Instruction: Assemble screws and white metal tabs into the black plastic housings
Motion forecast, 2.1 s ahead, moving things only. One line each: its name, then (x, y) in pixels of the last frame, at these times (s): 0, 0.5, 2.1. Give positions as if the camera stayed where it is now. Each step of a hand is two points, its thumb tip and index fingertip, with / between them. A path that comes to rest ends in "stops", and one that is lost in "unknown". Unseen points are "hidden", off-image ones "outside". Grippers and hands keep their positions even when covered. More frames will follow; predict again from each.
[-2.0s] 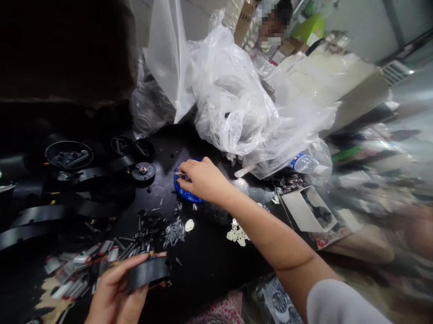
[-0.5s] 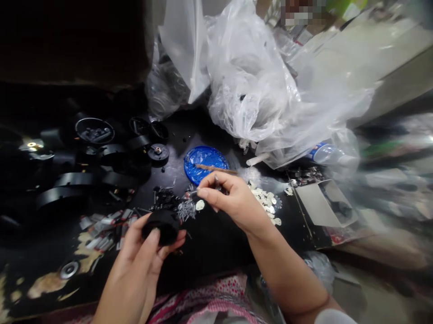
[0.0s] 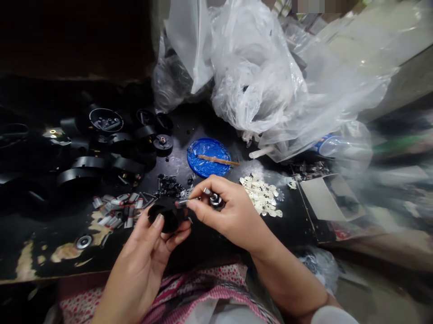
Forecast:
black round plastic housing: (166, 215) (170, 233) (135, 233)
small screwdriver: (213, 198) (217, 227) (179, 212)
small pin with spring: (181, 203) (189, 228) hidden
left hand: (164, 215)/(162, 207) (170, 229)/(166, 213) (139, 225)/(139, 217)
right hand: (187, 204)/(191, 203) (189, 236)/(190, 227) (169, 212)/(174, 210)

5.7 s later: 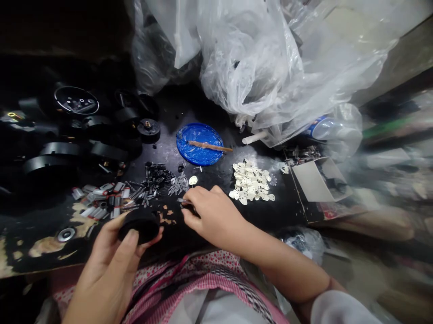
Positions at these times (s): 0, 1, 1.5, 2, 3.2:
black round plastic housing: (139, 226) (167, 213) (171, 216) (169, 214) (165, 211)
small screwdriver: (189, 206) (192, 219) (184, 218) (223, 197) (186, 231)
white metal tab: hidden hidden hidden (212, 191) (173, 217)
left hand: (139, 226)/(132, 211) (160, 223)/(153, 207) (166, 228)/(162, 215) (163, 218)/(155, 203) (164, 219)/(156, 207)
right hand: (187, 206)/(187, 206) (179, 213)/(175, 217) (175, 218)/(176, 218) (216, 199)/(216, 190) (178, 223)/(175, 222)

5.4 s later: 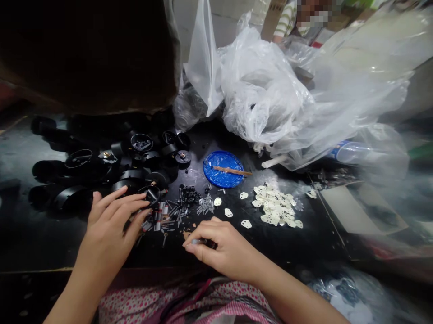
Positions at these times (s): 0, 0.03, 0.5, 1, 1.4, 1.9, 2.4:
black round plastic housing: (149, 195) (149, 197) (177, 247) (136, 221) (142, 234) (133, 255) (139, 228)
small screwdriver: (205, 242) (205, 241) (198, 239) (165, 214) (177, 226) (171, 228) (177, 224)
left hand: (147, 213)/(151, 207) (147, 214)/(151, 208) (164, 252)/(166, 235) (133, 222)/(135, 211) (140, 233)/(141, 221) (132, 257)/(128, 240) (138, 231)/(144, 220)
right hand: (186, 249)/(184, 249) (186, 247)/(184, 247) (178, 247)/(177, 238) (165, 212)/(168, 209) (167, 229)/(166, 221) (171, 232)/(168, 229) (171, 227)/(172, 222)

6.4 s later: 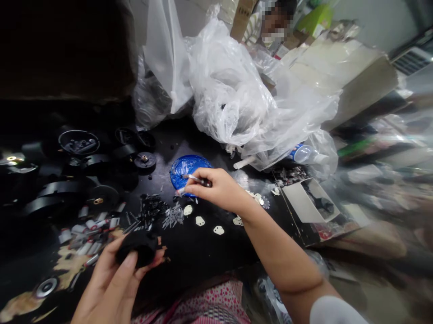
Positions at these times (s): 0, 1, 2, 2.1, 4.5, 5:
black round plastic housing: (137, 249) (141, 266) (113, 262) (116, 260) (116, 271) (105, 273)
small screwdriver: (200, 181) (189, 244) (170, 240) (173, 240) (166, 256) (163, 272)
small pin with spring: (179, 193) (160, 255) hidden hidden hidden hidden
left hand: (136, 248)/(131, 233) (140, 264)/(141, 244) (115, 258)/(110, 242) (118, 255)/(116, 241) (121, 263)/(114, 248) unknown
right hand: (184, 189)/(190, 191) (162, 272)/(157, 258) (146, 253)/(152, 247) (148, 251)/(154, 246) (162, 270)/(146, 254) (159, 284)/(155, 285)

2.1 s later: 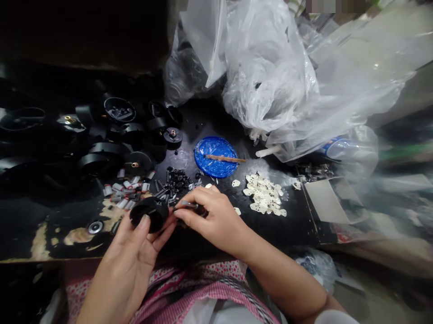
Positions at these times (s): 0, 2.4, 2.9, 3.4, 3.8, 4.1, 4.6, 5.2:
black round plastic housing: (149, 215) (147, 224) (139, 224) (130, 224) (121, 225) (151, 218) (155, 219) (171, 215)
small screwdriver: (196, 208) (192, 219) (190, 231) (168, 209) (178, 214) (188, 215) (192, 220) (194, 223)
right hand: (175, 213)/(179, 210) (189, 229)/(175, 214) (188, 238)/(182, 241) (173, 212)/(169, 210) (168, 215)/(172, 214) (175, 218)/(177, 218) (180, 218)/(178, 219) (184, 217)/(178, 220)

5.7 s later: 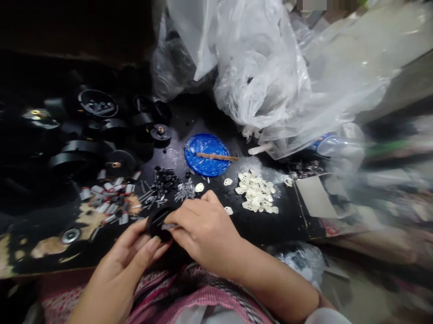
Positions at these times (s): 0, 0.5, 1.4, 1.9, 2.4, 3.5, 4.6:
black round plastic housing: (162, 223) (158, 218) (155, 217) (157, 232) (159, 224) hidden hidden
black round plastic housing: (72, 164) (72, 164) (72, 164) (72, 164) (72, 164) (72, 164) (40, 258)
small screwdriver: (173, 227) (216, 201) (173, 235) (182, 247) (179, 245) (154, 252) (121, 202)
white metal tab: hidden (211, 198) (159, 222) (164, 227) (164, 227) hidden hidden
left hand: (156, 235)/(150, 217) (149, 225)/(146, 210) (148, 230)/(141, 215) (162, 233)/(152, 219) (158, 231)/(152, 217) (1, 259)/outside (41, 254)/(41, 237)
right hand: (171, 226)/(170, 227) (207, 201)/(209, 197) (169, 227)/(161, 228) (172, 235)/(163, 236) (177, 232)/(166, 233) (133, 260)/(122, 271) (109, 210)/(122, 205)

